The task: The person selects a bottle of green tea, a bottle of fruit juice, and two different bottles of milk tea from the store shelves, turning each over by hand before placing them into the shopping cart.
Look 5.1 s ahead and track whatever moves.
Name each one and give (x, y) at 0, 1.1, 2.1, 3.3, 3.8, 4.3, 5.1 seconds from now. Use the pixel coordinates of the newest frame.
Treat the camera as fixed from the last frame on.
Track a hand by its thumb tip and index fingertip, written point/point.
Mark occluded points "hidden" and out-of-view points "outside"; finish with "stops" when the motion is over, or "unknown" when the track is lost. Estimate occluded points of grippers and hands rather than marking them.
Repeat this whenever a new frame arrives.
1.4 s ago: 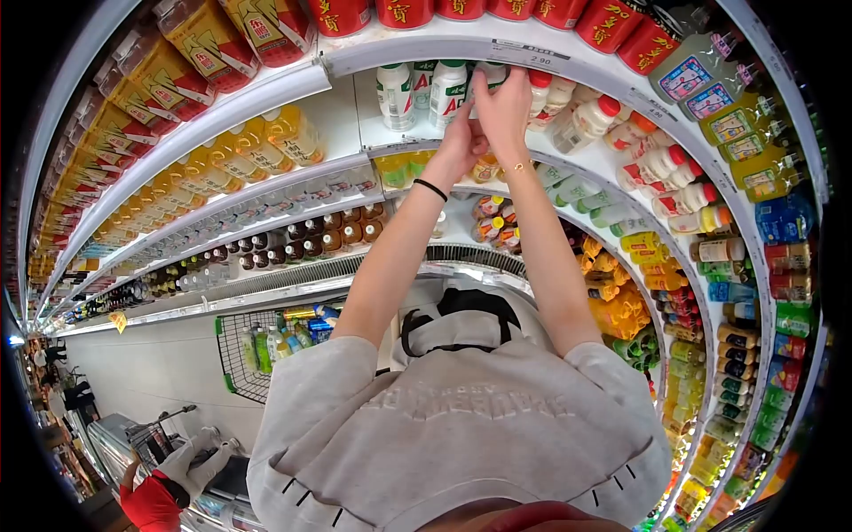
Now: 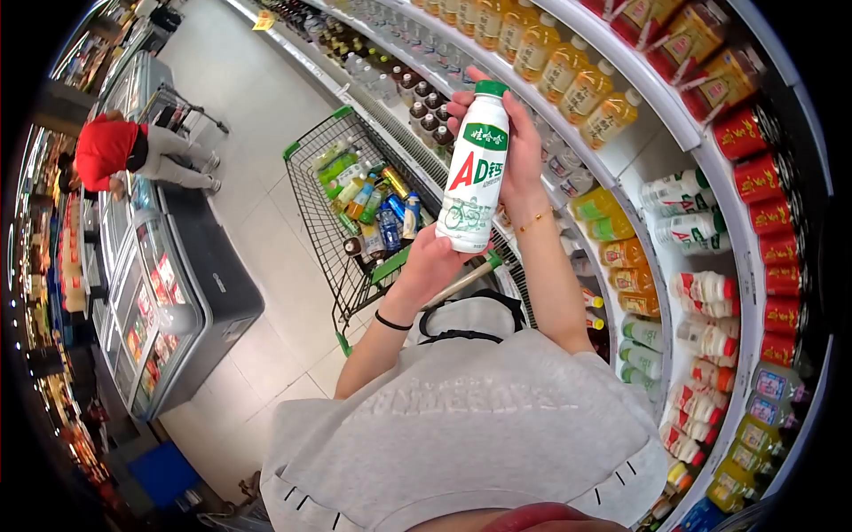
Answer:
white AD milk drink bottle with green cap: (475, 169) (447, 183) (434, 178) (471, 203) (477, 188) (484, 198) (413, 250)
left hand: (443, 236)/(474, 212) (461, 261)/(426, 222) (424, 246)/(428, 236) (484, 259)/(453, 213) (475, 256)/(429, 212) (456, 255)/(434, 224) (400, 288)/(370, 266)
right hand: (510, 92)/(471, 73) (473, 86)/(436, 93) (472, 96)/(421, 100) (485, 190)/(440, 145) (522, 120)/(472, 113) (534, 152)/(501, 142) (440, 220)/(429, 207)

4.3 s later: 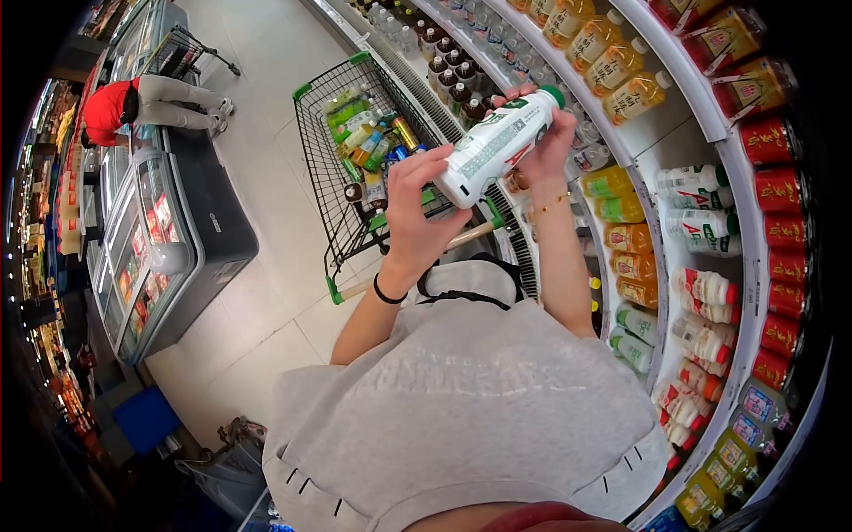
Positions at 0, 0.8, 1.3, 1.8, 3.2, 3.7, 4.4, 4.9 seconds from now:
white AD milk drink bottle with green cap: (498, 145) (416, 195) (387, 167) (389, 164) (401, 167) stops
left hand: (462, 199)/(443, 158) (398, 233)/(368, 206) (373, 181)/(371, 182) (375, 169)/(376, 174) (386, 214)/(383, 214) (384, 255)/(379, 251) (389, 261)/(384, 270) (390, 261)/(385, 271)
right hand: (556, 106)/(523, 92) (447, 166)/(438, 153) (393, 145)/(395, 143) (397, 147)/(399, 141) (413, 177)/(413, 176) (449, 220)/(450, 213) (455, 232)/(467, 237) (456, 233)/(468, 238)

